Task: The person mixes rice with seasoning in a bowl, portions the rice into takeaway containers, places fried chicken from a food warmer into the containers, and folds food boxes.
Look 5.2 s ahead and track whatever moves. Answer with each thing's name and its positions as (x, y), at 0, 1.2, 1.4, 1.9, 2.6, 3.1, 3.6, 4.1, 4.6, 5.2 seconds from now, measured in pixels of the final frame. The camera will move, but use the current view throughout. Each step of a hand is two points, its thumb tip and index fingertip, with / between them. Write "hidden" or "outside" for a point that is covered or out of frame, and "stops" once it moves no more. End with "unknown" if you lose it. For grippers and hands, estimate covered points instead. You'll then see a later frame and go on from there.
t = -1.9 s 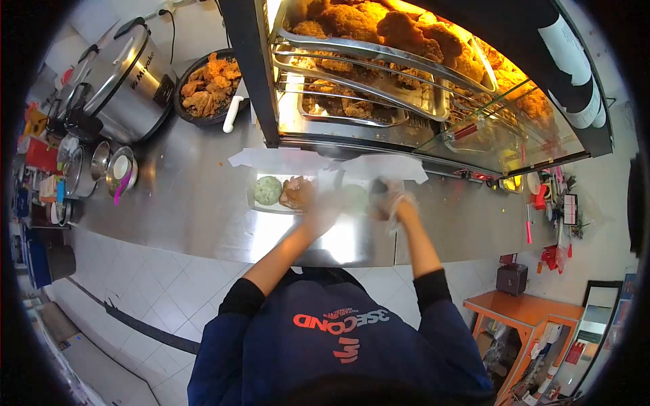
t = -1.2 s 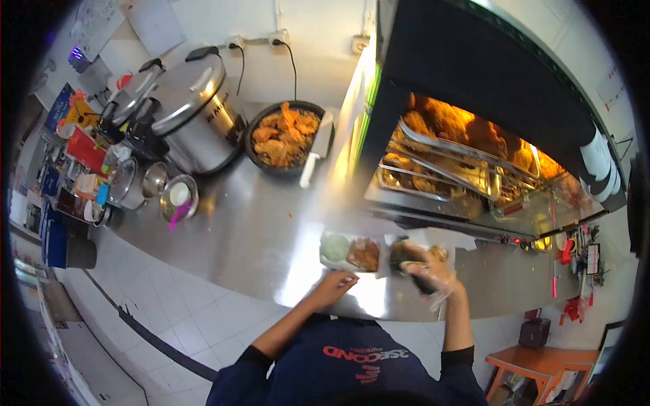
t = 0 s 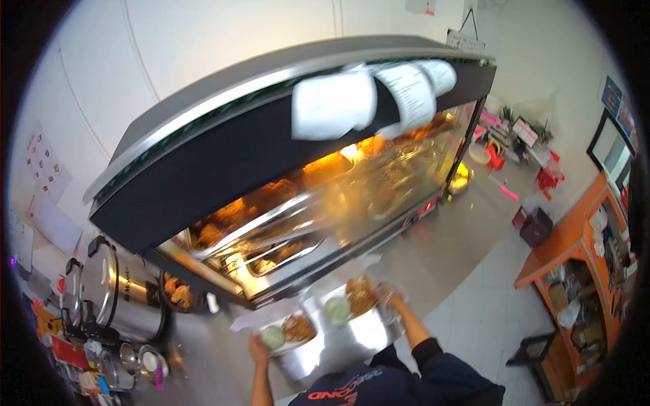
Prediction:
white takeaway box with green rice and chicken: (285, 331) (403, 263) stops
white takeaway box with green rice and chicken: (349, 300) (455, 230) stops
short order receipt: (439, 77) (439, 77) (438, 80) (459, 227) (438, 239) (439, 243) (439, 243) (439, 243) hidden hidden
torn order receipt: (331, 105) (331, 105) (331, 105) (331, 105) (331, 105) (331, 105) (328, 103) (417, 252) (409, 272) (420, 264)
left hand: (259, 333)/(257, 332) (467, 124)/(459, 103) (461, 92)/(447, 78) (457, 239)/(460, 235) (453, 250)/(449, 247) (386, 247)/(381, 245) (302, 91)/(262, 89) (416, 266)/(417, 256) (409, 283)/(410, 276) (461, 247)/(454, 245)
right hand: (371, 294)/(377, 291) (479, 229)/(470, 232) (494, 222)/(480, 227) (506, 205)/(497, 210) (445, 246)/(444, 241) (447, 245)/(447, 236) (459, 223)/(463, 215) (448, 235)/(447, 231) (439, 242)/(436, 236) (462, 191)/(441, 181)

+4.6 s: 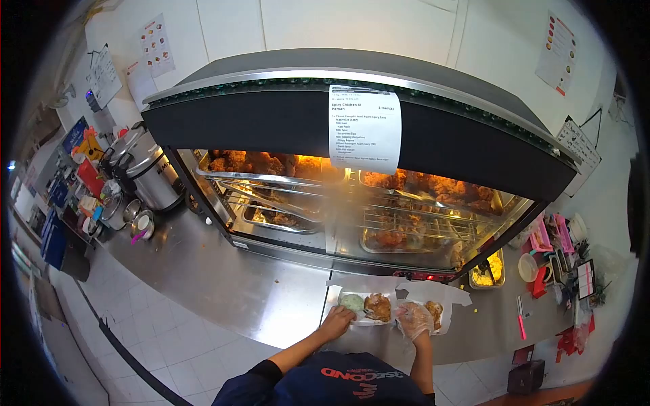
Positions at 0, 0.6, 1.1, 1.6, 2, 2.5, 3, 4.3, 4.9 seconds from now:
left hand: (348, 323)/(354, 318) (388, 330)/(383, 322) (348, 181)/(300, 144) (346, 206)/(319, 166) (345, 205)/(321, 169) (347, 205)/(329, 173) (348, 205)/(333, 175) (177, 348)/(174, 350) (94, 286)/(93, 291)
right hand: (396, 313)/(401, 306) (440, 283)/(426, 256) (439, 287)/(418, 274) (427, 287)/(410, 280) (417, 286)/(402, 282) (416, 286)/(403, 283) (414, 288)/(400, 285) (153, 282)/(148, 277) (79, 243)/(77, 241)

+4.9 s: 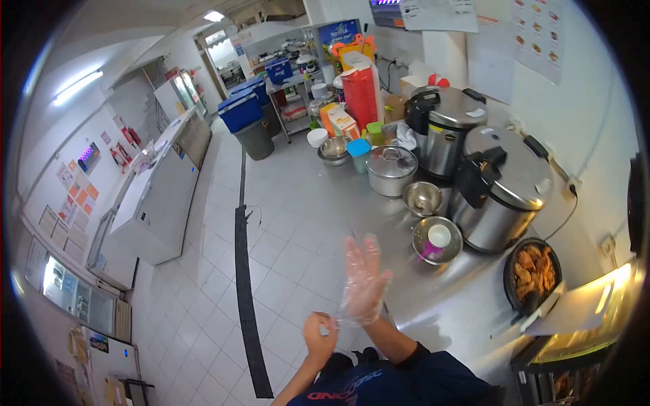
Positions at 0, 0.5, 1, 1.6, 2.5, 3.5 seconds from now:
empty red and white food box: (357, 71) (357, 71) (357, 71) (357, 71) (355, 73) (335, 66)
left hand: (338, 321)/(331, 328) (333, 219)/(332, 216) (341, 150)/(344, 147) (327, 57)/(328, 57) (354, 57)/(358, 57) (325, 57)/(333, 52)
right hand: (393, 276)/(369, 240) (335, 130)/(334, 117) (357, 72)/(359, 69) (348, 64)/(351, 57) (347, 61)/(349, 60) (324, 54)/(325, 48)

